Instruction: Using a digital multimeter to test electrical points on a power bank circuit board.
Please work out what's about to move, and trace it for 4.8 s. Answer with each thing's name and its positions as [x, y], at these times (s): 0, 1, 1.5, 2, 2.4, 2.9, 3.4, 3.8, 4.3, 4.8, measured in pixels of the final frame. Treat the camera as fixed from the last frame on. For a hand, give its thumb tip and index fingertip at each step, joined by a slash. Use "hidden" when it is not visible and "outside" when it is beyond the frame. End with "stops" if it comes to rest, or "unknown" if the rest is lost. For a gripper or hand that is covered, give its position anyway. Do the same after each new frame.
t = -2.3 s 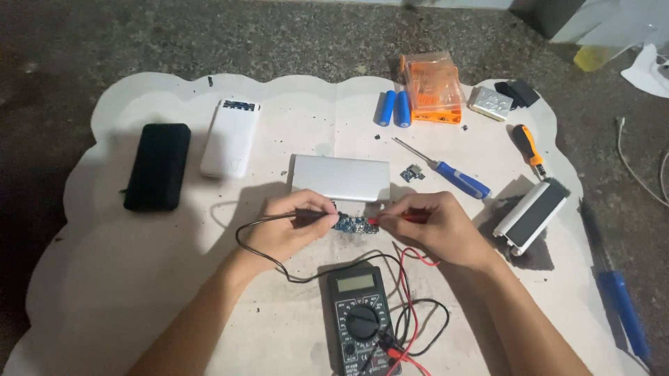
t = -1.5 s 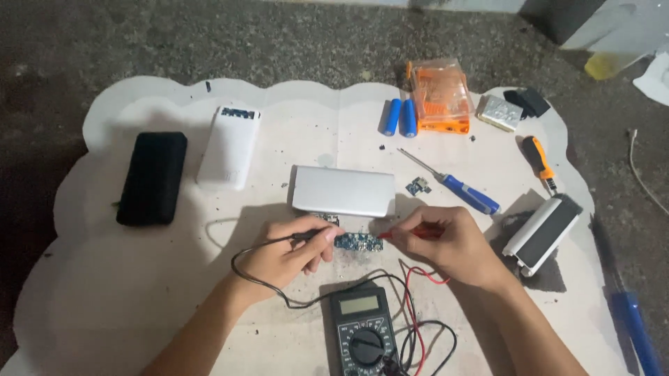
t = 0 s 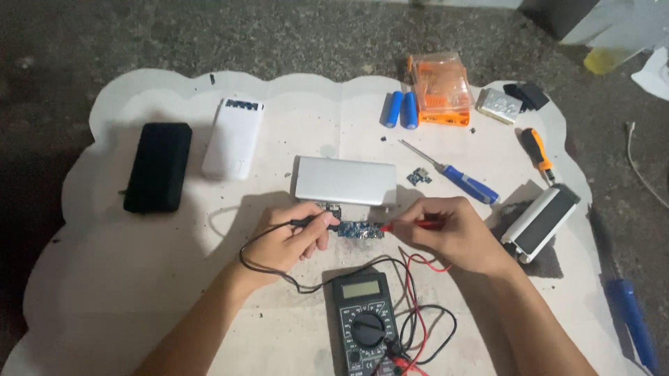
red multimeter probe: [415, 225] [410, 227] [397, 231] [397, 230] [401, 232] [409, 227] [410, 226] [414, 226] [419, 224] [424, 223]
right hand: [396, 236]/[392, 231] [390, 237]/[385, 231] [376, 238]/[369, 229] [377, 240]/[372, 234] [372, 236]/[369, 231] [386, 235]/[384, 231] [389, 234]/[385, 230] [393, 234]/[390, 230] [397, 235]/[391, 229] [404, 233]/[400, 230]

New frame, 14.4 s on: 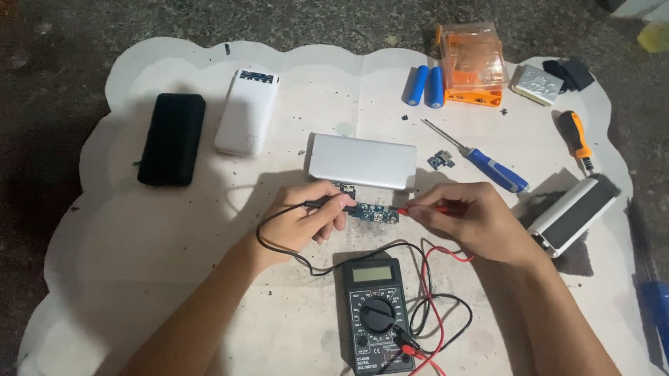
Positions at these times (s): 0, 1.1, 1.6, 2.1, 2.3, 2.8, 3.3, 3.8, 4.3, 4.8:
red multimeter probe: [431, 210] [426, 212] [425, 211] [422, 210] [424, 211] [426, 217] [422, 220] [424, 217] stops
left hand: [346, 194]/[345, 216] [350, 197]/[350, 213] [351, 199]/[348, 215] [350, 200]/[352, 214] [339, 192]/[335, 209] [338, 189]/[335, 211] [340, 190]/[329, 217] [332, 184]/[321, 215] stops
right hand: [411, 217]/[406, 213] [402, 217]/[395, 213] [402, 217]/[396, 213] [399, 221]/[394, 215] [403, 217]/[396, 210] [400, 218]/[389, 208] [397, 223]/[387, 214] [400, 222]/[390, 211] [399, 221]/[394, 210] [398, 220]/[397, 209]

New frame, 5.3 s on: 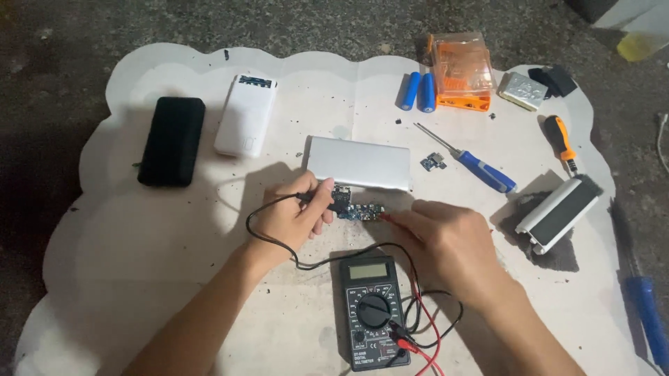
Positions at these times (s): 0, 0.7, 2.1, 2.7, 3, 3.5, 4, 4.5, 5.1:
black multimeter probe: [319, 201] [319, 202] [317, 199] [318, 195] [327, 196] [327, 197] [331, 209] stops
red multimeter probe: [408, 226] [415, 216] [421, 221] [431, 207] [438, 211] [438, 209] [436, 215] [443, 213] [434, 217]
long blue circuit board: [362, 212] [362, 212] [372, 203] [375, 202] [375, 202] [375, 202] [375, 215] [378, 213] [376, 218]
left hand: [334, 182]/[325, 210] [335, 184]/[325, 211] [330, 184]/[321, 207] [329, 176]/[324, 202] [337, 179]/[328, 201] [341, 181]/[328, 204] [349, 197]/[331, 215] [346, 191]/[332, 216] [345, 192]/[332, 218]
right hand: [391, 228]/[388, 224] [395, 220]/[396, 222] [417, 228]/[422, 227] [425, 207]/[422, 208] [434, 208]/[431, 207] [431, 209]/[428, 206] [427, 216]/[423, 214] [435, 213]/[435, 210] [421, 217]/[420, 213]

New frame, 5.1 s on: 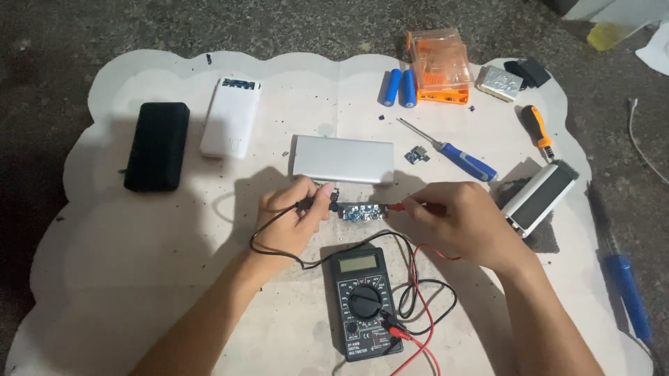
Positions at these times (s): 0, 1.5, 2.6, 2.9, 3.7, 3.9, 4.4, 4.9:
red multimeter probe: [419, 208] [418, 210] [418, 206] [415, 211] [430, 200] [425, 202] stops
left hand: [331, 188]/[319, 214] [327, 184]/[320, 211] [335, 189]/[324, 214] [342, 190]/[328, 215] [340, 195]/[331, 209] [337, 193]/[330, 211] [344, 197]/[335, 214] [348, 198]/[336, 216]
right hand: [407, 209]/[406, 205] [407, 210]/[408, 210] [402, 218]/[399, 206] [395, 223]/[398, 210] [417, 208]/[411, 197] [412, 210]/[405, 199] [407, 210]/[400, 201] [407, 213]/[401, 202]

